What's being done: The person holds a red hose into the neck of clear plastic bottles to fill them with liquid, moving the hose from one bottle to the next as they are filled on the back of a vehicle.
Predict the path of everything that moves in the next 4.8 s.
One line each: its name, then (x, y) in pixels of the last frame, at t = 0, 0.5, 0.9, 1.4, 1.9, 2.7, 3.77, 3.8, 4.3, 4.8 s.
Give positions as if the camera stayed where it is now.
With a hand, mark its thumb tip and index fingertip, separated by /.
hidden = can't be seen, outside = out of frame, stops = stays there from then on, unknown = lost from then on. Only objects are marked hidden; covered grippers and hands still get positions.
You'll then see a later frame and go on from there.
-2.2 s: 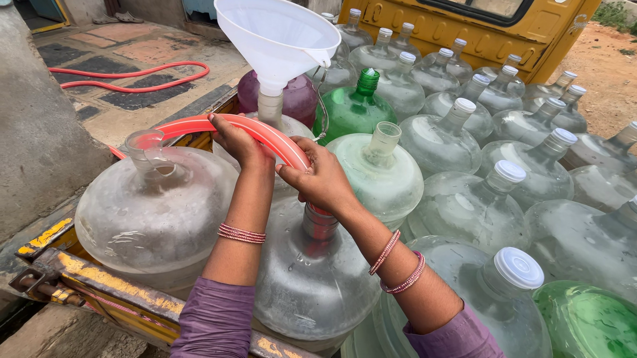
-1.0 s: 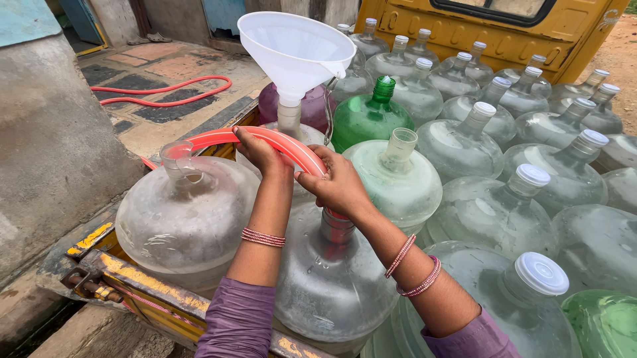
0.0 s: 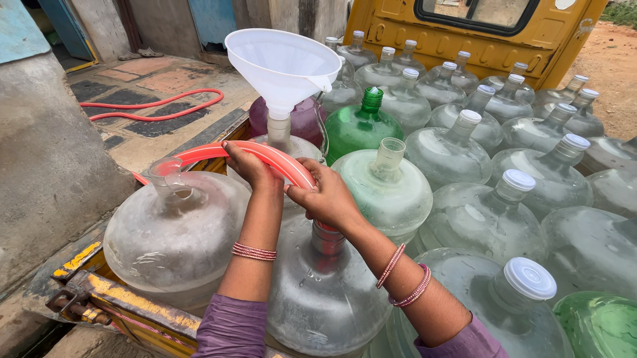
right hand: (291, 189)/(291, 166) (290, 191)/(291, 168) (290, 190)/(291, 168) (289, 191)/(290, 167) (291, 191)/(300, 136) (288, 191)/(288, 157) (285, 194)/(287, 160) (285, 194)/(286, 162) (279, 187)/(286, 163) (276, 196)/(286, 162)

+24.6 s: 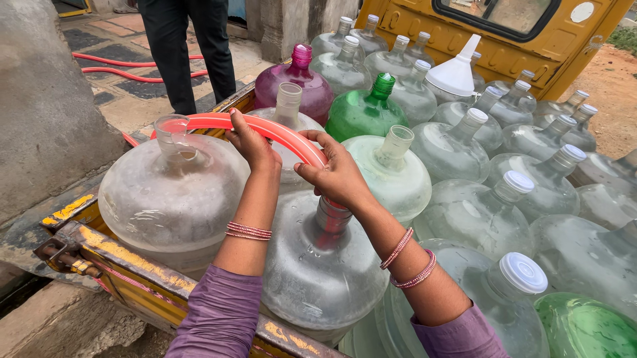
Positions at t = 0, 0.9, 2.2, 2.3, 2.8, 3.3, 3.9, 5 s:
right hand: (297, 169)/(300, 137) (296, 168)/(300, 135) (298, 166)/(302, 136) (298, 166)/(302, 135) (297, 166)/(301, 136) (297, 166)/(301, 135) (300, 167)/(313, 105) (297, 167)/(313, 108)

